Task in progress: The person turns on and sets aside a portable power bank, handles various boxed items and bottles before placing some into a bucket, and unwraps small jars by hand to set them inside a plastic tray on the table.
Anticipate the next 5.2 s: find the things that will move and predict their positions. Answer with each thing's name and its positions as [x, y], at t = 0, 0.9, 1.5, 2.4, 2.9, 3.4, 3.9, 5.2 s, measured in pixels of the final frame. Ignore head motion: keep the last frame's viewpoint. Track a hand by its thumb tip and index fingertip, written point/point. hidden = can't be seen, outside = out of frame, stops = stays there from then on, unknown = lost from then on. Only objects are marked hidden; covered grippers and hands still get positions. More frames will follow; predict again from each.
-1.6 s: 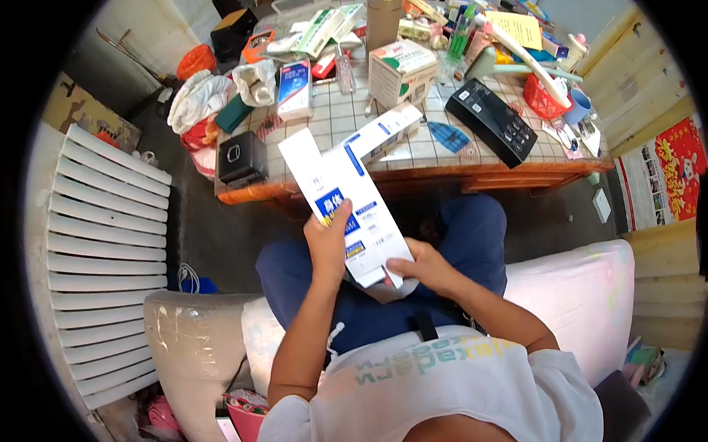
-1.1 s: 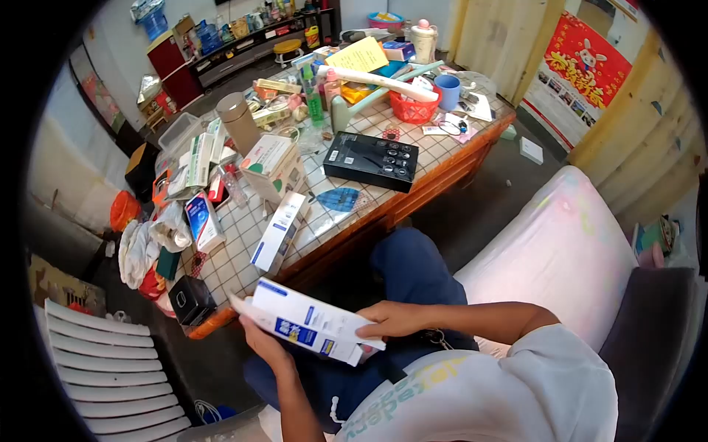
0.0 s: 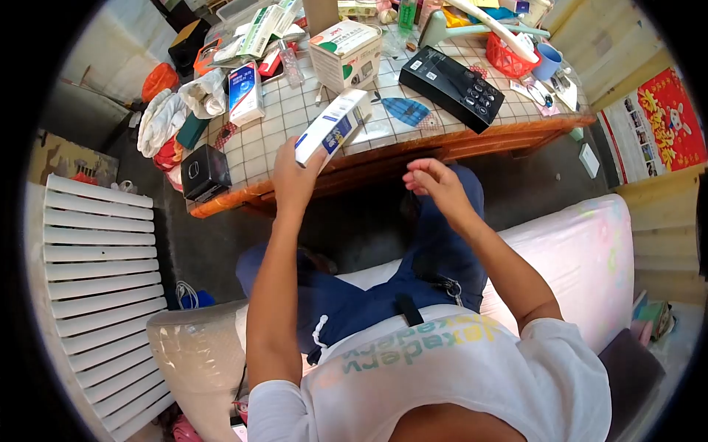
long white box with blue label: [332, 129] [338, 237] [346, 194] [298, 175] [289, 128] [283, 135] stops
large flat black box: [451, 87] [451, 87] [451, 87] [448, 86] [450, 89] [462, 91] [241, 251] [210, 352]
left hand: [319, 152]/[300, 140] [281, 141]/[287, 128] [343, 182]/[321, 161] [306, 194]/[288, 180] [294, 152]/[269, 138] [291, 185]/[263, 165] [182, 343]/[195, 307] [159, 378]/[166, 359]
right hand: [413, 171]/[407, 166] [336, 279]/[332, 236] [370, 197]/[353, 196] [469, 100]/[488, 72] [490, 103]/[485, 119] [512, 114]/[503, 112] [255, 205]/[258, 197] [208, 363]/[216, 346]

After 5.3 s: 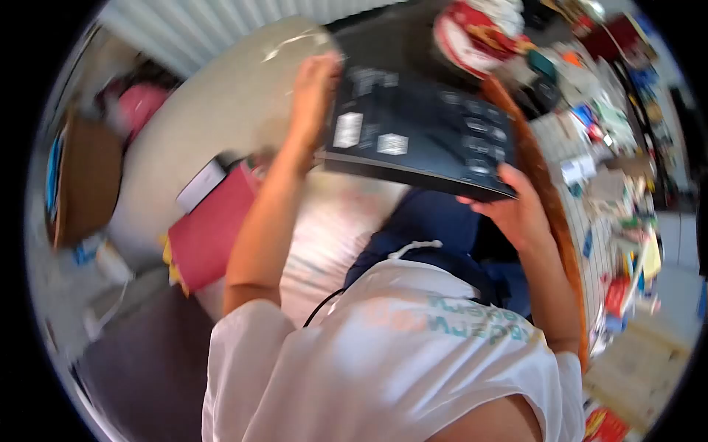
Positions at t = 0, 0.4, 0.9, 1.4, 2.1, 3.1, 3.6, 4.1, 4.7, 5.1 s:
long white box with blue label: [577, 169] [577, 169] [577, 169] [577, 169] [577, 169] [577, 169] [577, 169] [577, 169] [593, 189] [579, 200]
large flat black box: [418, 133] [403, 76] [114, 39] hidden hidden hidden hidden hidden hidden hidden
left hand: [330, 56]/[338, 69] [223, 107]/[219, 129] [244, 178]/[229, 181] [238, 189]/[233, 186] [236, 181]/[237, 179] [249, 180]/[237, 189] [296, 163]/[280, 173] [493, 191]/[481, 188] [571, 172]/[563, 179] [589, 170]/[580, 177]
right hand: [507, 165]/[476, 163] [496, 92]/[465, 94] outside/[132, 12] unknown

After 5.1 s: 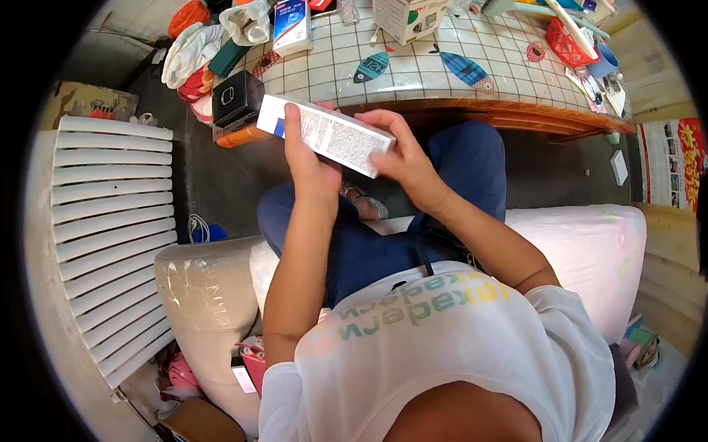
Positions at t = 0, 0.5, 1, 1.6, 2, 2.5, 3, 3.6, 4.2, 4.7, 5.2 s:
long white box with blue label: [326, 136] [334, 151] [374, 158] [350, 93] [449, 90] [453, 78] [426, 54] [434, 56] stops
blue, white and red bottle carton: [291, 25] [291, 25] [291, 25] [291, 25] [291, 25] [293, 19] [299, 43] [354, 131] [365, 140] [356, 140] [382, 182]
small white bottle with blue label: hidden hidden hidden hidden hidden hidden hidden hidden [367, 152] [346, 148] [327, 146]
left hand: [288, 106]/[310, 104] [244, 101]/[248, 84] [344, 173]/[342, 150] [348, 127]/[351, 112] [341, 61]/[324, 50] [315, 34]/[277, 20] [324, 69]/[283, 56] [357, 132]/[316, 95] [338, 123]/[338, 111] [306, 153]/[311, 137] [346, 204]/[352, 185]
right hand: [364, 160]/[366, 119] [380, 159]/[368, 156] [415, 127]/[405, 99] [364, 135]/[364, 116] [461, 108]/[461, 93] [488, 97]/[482, 59] [451, 68]/[451, 33] [373, 162]/[364, 111] [387, 160]/[367, 110] [390, 153]/[378, 117] [385, 157]/[381, 144]

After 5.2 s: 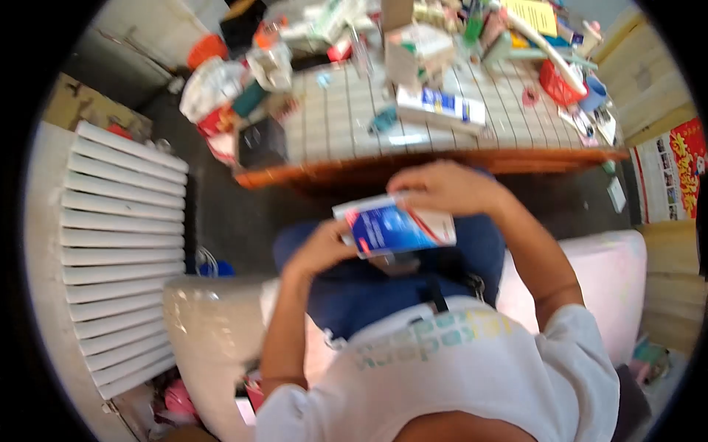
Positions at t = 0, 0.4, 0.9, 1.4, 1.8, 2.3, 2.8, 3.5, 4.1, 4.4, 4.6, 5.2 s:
blue, white and red bottle carton: [396, 227] [416, 191] [428, 175] [422, 195] [417, 190] [461, 6] hidden hidden hidden hidden hidden hidden
small white bottle with blue label: [351, 193] [339, 191] [287, 146] [314, 126] [339, 111] [330, 115] [330, 106] [334, 100] stops
white and green blood pressure monitor box: [419, 56] [419, 56] [419, 56] [419, 56] [419, 56] [419, 56] [419, 56] [416, 57] [442, 40] [418, 126] [401, 122] [406, 128]
left hand: [363, 246]/[368, 229] [309, 201]/[313, 185] [228, 165]/[231, 150] [285, 135]/[280, 126] [329, 96]/[325, 79] [331, 109]/[307, 74] [338, 108]/[317, 95] [347, 112]/[312, 89] [344, 143]/[312, 118] [415, 177]/[373, 126] [409, 177]/[373, 129] [402, 113]/[376, 95]
right hand: [402, 204]/[397, 193] [436, 172]/[423, 169] [455, 161]/[443, 158] [446, 186]/[435, 180] [443, 207]/[426, 195] [519, 26]/[481, 35] [464, 85]/[453, 82] [416, 67]/[436, 27] [446, 43]/[469, 16] [428, 146]/[449, 99] [402, 156]/[432, 106] [405, 159]/[447, 106]

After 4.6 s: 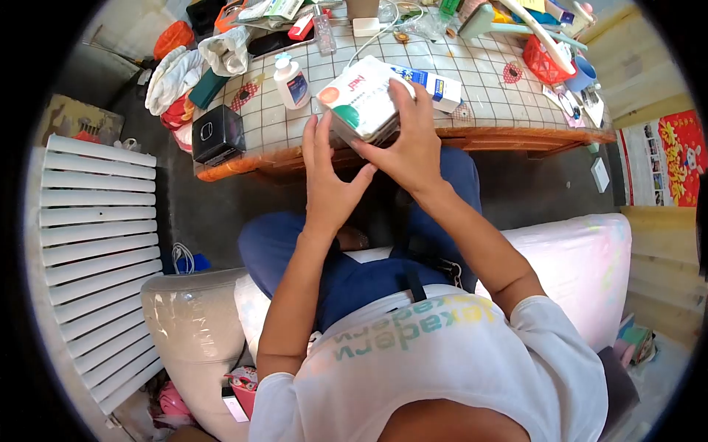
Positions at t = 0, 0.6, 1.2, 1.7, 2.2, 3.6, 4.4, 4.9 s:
white and green blood pressure monitor box: [365, 102] [374, 109] [367, 98] [349, 93] [368, 96] [370, 101] [347, 116] [364, 99]
left hand: [371, 166]/[327, 114] [358, 95]/[330, 75] [376, 126]/[379, 93] [420, 101]/[402, 62] [410, 96]/[372, 60] [382, 134]/[324, 90] [385, 129]/[324, 88] [353, 117]/[317, 91]
right hand: [363, 142]/[396, 84] [366, 145]/[414, 84] [371, 135]/[420, 79] [373, 141]/[401, 83] [372, 137]/[404, 80] [371, 53]/[372, 44] [337, 73]/[343, 57] [356, 159]/[353, 106]

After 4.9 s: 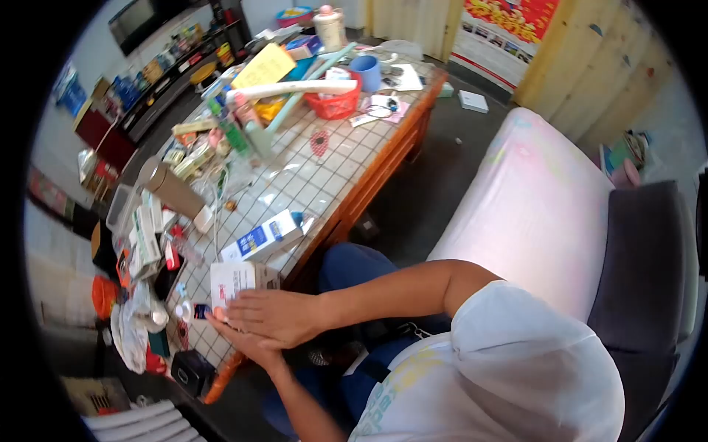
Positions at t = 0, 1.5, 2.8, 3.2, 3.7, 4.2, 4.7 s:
white and green blood pressure monitor box: [241, 285] [231, 335] outside outside outside hidden hidden
left hand: [240, 314]/[210, 313] [253, 347]/[201, 350] outside outside outside outside outside
right hand: [260, 344]/[228, 317] [253, 294]/[251, 281] outside outside unknown

